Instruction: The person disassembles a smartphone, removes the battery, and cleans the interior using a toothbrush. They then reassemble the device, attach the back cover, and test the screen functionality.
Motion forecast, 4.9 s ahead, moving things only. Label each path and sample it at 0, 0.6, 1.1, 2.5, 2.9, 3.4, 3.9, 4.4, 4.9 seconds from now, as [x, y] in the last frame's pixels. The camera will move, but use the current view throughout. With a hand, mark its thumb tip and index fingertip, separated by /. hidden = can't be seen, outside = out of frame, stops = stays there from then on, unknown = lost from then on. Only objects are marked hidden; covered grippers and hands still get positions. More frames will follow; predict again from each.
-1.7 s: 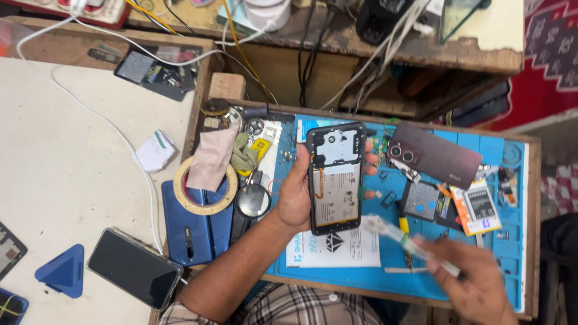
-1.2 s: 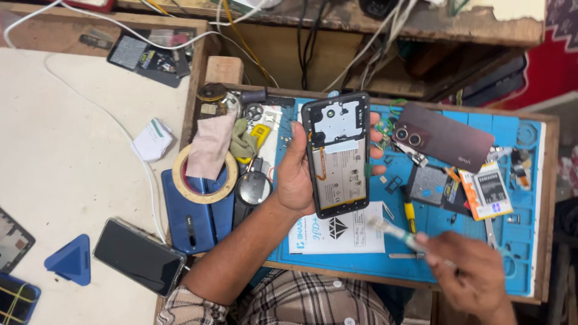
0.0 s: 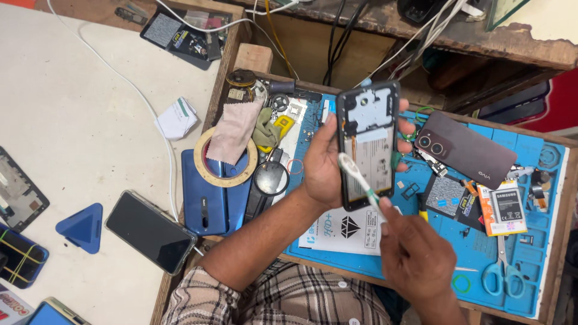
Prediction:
black smartphone with exposed battery: [368, 146] [341, 128] [338, 131] [353, 158] [358, 164] [362, 168] [364, 170] stops
white and green toothbrush: [374, 199] [374, 248] [432, 202] [496, 223] [450, 229] [446, 227] stops
left hand: [327, 108]/[394, 113] [291, 95]/[364, 91] [288, 95]/[360, 89] [309, 110]/[380, 122] [315, 118]/[392, 126] [315, 122]/[397, 130] [318, 122]/[401, 132] [325, 123]/[402, 136] [326, 123]/[402, 137]
right hand: [386, 226]/[386, 201] [385, 262]/[378, 239] [434, 224]/[440, 206] [484, 236]/[484, 216] [455, 245]/[463, 234] [453, 247]/[463, 237] [449, 243]/[458, 233] stops

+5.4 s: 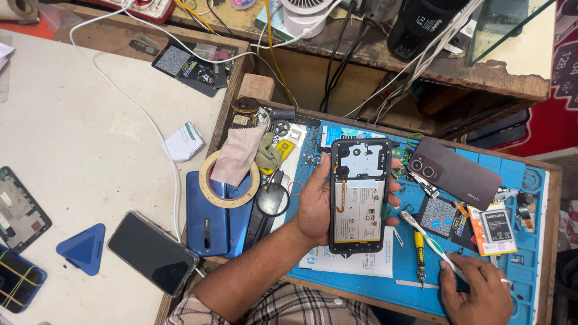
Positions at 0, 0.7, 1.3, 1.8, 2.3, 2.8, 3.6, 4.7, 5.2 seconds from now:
black smartphone with exposed battery: [359, 196] [383, 228] [389, 240] [361, 224] [349, 224] [347, 228] [362, 252] [363, 258] [361, 258]
white and green toothbrush: [436, 248] [449, 244] stops
left hand: [321, 151]/[390, 165] [374, 189]/[419, 213] [395, 202]/[420, 236] [344, 181]/[391, 205] [323, 186]/[376, 201] [326, 187]/[376, 204] [341, 207]/[381, 224] [345, 215]/[381, 227] [343, 215]/[378, 226]
right hand: [443, 268]/[451, 258] [429, 217]/[445, 200] [429, 206]/[438, 201] [432, 237]/[434, 231] [409, 247]/[414, 244] [434, 240]/[436, 244] [370, 211]/[374, 204] [367, 217]/[375, 217] [360, 221]/[367, 221]

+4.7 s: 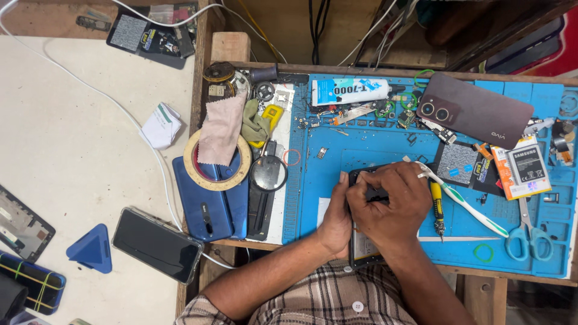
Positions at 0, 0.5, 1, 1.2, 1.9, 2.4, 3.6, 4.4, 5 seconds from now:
right hand: [362, 179]/[370, 179] [355, 184]/[362, 184] [349, 186]/[356, 186] [359, 178]/[365, 179] [347, 189]/[353, 187] [358, 179]/[367, 182] [375, 172]/[375, 164] [368, 172]/[371, 164] [367, 179]/[370, 173]

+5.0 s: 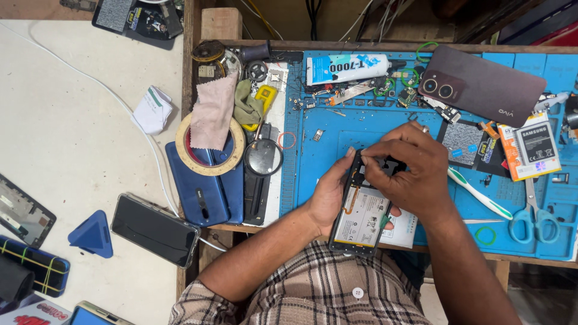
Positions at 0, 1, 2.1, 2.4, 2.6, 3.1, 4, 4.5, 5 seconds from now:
black smartphone with exposed battery: [364, 202] [365, 201] [365, 205] [364, 203] [360, 198] [355, 195] [356, 187] [358, 179] [356, 176]
left hand: [346, 147]/[393, 169] [341, 147]/[389, 162] [345, 157]/[387, 168] [343, 154]/[388, 166] [328, 145]/[391, 168] [310, 152]/[378, 156] [306, 154]/[366, 147] [304, 157]/[370, 147] [307, 157]/[372, 149]
right hand: [367, 160]/[370, 153] [378, 152]/[382, 146] [373, 157]/[379, 161] [379, 158]/[384, 159] [412, 143]/[419, 147] [438, 166]/[443, 165] [360, 144]/[363, 141] [328, 172]/[330, 173] [325, 182]/[326, 178]

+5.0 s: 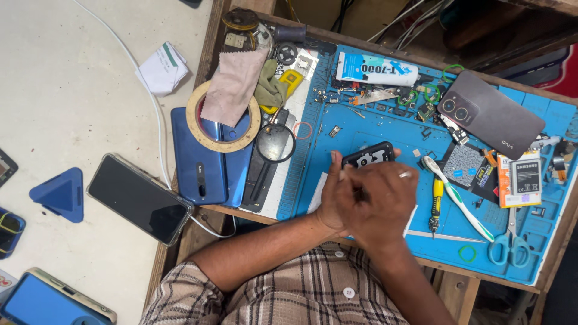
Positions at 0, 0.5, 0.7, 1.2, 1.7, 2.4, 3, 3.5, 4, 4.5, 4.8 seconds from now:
black smartphone with exposed battery: [372, 181] [372, 191] [372, 194] [374, 194] [374, 194] [373, 195] [370, 191] [369, 188] [374, 190] [370, 195] [370, 195]
white and green toothbrush: [457, 199] [457, 199] [457, 199] [457, 199] [457, 199] [457, 199] [457, 199] [460, 195] [453, 185] [443, 165] [443, 164]
left hand: [327, 152]/[392, 157] [333, 151]/[389, 165] [336, 149]/[382, 159] [338, 147]/[385, 159] [338, 148]/[387, 159] [333, 147]/[381, 156] [325, 137]/[392, 153] [328, 138]/[395, 147] [344, 140]/[402, 155] [348, 143]/[403, 163] [344, 142]/[405, 162]
right hand: [348, 180]/[352, 176] [351, 176]/[351, 173] [354, 175]/[357, 171] [359, 162]/[364, 162] [377, 155]/[384, 155] [351, 169]/[353, 166] [440, 170]/[447, 169] [456, 193]/[466, 189] [455, 193]/[463, 182] [446, 176]/[449, 164] [451, 175]/[455, 169]

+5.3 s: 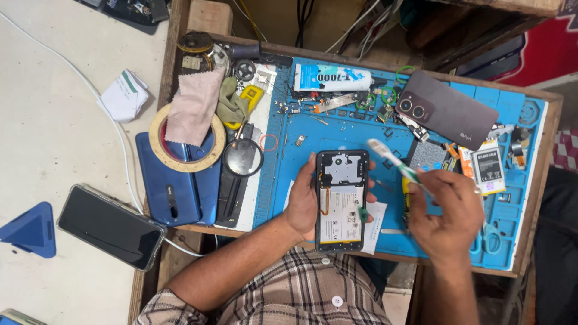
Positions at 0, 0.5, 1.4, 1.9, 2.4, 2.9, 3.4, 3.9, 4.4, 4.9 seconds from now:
black smartphone with exposed battery: [341, 200] [341, 203] [316, 177] [313, 175] [313, 181] [336, 191] stops
white and green toothbrush: [410, 175] [435, 203] [433, 180] [437, 181] [431, 183] [435, 188] stops
left hand: [309, 154]/[367, 166] [308, 155]/[369, 166] [262, 134]/[334, 128] [260, 133]/[331, 126] [262, 138]/[335, 130] [296, 148]/[354, 140] [295, 150]/[350, 135] [297, 155]/[341, 128] [298, 157]/[343, 132] [296, 152]/[344, 134]
right hand: [416, 181]/[422, 174] [436, 204]/[444, 198] [435, 191]/[443, 184] [438, 192]/[447, 188] [433, 190]/[445, 183] [367, 170]/[368, 161] [363, 168]/[365, 161] [363, 167]/[363, 163] [361, 171]/[362, 164] [357, 174]/[359, 161]

